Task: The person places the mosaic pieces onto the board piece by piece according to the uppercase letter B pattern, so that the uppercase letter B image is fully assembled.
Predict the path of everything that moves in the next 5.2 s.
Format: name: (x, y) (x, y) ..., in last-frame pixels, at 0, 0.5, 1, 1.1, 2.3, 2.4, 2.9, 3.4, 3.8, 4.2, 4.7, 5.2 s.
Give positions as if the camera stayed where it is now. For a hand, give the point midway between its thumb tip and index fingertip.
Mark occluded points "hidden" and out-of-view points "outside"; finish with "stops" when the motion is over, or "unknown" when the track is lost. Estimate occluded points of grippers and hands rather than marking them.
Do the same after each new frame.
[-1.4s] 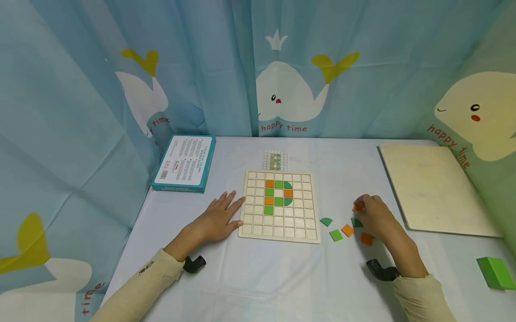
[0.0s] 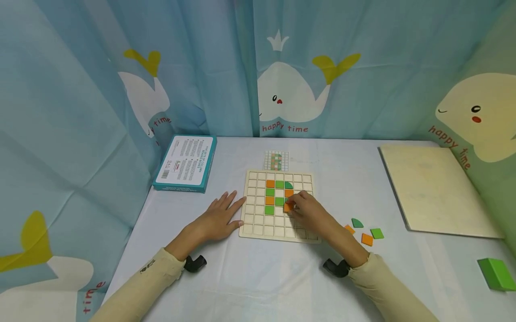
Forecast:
orange square tile: (288, 207) (278, 212) stops
teal quarter-circle tile: (326, 222) (326, 222) hidden hidden (326, 216) (324, 214) (294, 212) (289, 211) stops
right hand: (299, 210) (290, 214) (311, 210) (320, 209) (335, 217) (333, 214) (304, 213) (299, 213) (300, 216) (338, 219) (359, 230) (357, 226)

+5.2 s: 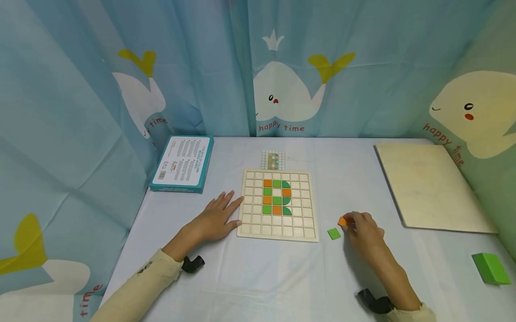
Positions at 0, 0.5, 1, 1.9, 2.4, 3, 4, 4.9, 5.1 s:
orange square tile: (343, 222) (303, 212) (271, 218) (267, 219) stops
green square tile: (334, 233) (334, 233) (334, 233) (334, 233) (334, 233) (331, 231) (287, 220) stops
right hand: (354, 224) (314, 213) (282, 219) (296, 220) (343, 233) (340, 232) (297, 224) (363, 225) (385, 231)

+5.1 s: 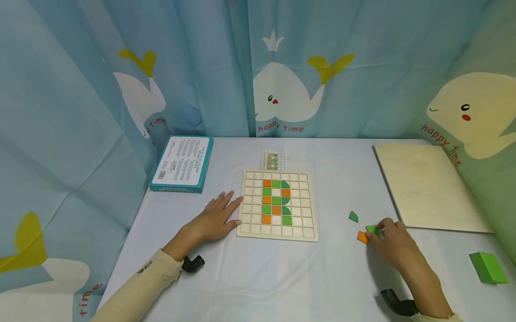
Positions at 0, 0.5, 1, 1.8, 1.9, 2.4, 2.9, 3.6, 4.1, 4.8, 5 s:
green square tile: (372, 229) (368, 223) (362, 217) (284, 219) (278, 223) (266, 229) stops
orange square tile: (363, 237) (363, 237) (363, 237) (363, 237) (363, 237) (363, 237) (363, 237) (364, 236) (365, 235) (356, 229) (348, 222)
right hand: (384, 231) (383, 225) (373, 219) (296, 220) (289, 224) (278, 233) (282, 234) (357, 229) (375, 236) (369, 231) (360, 224)

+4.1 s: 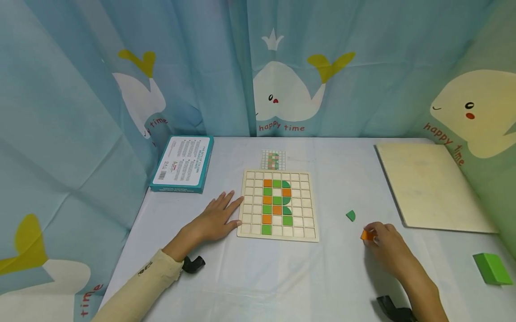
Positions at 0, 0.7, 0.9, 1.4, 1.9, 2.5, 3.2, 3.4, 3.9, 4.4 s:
orange square tile: (367, 235) (358, 230) (349, 222) (306, 216) (277, 229) stops
teal quarter-circle tile: (351, 216) (351, 216) (351, 216) (351, 216) (351, 216) (351, 216) (353, 218) (351, 215) (350, 215) (325, 219)
right hand: (377, 237) (371, 231) (362, 225) (317, 218) (289, 234) (296, 232) (362, 220) (360, 218) (357, 218) (332, 222)

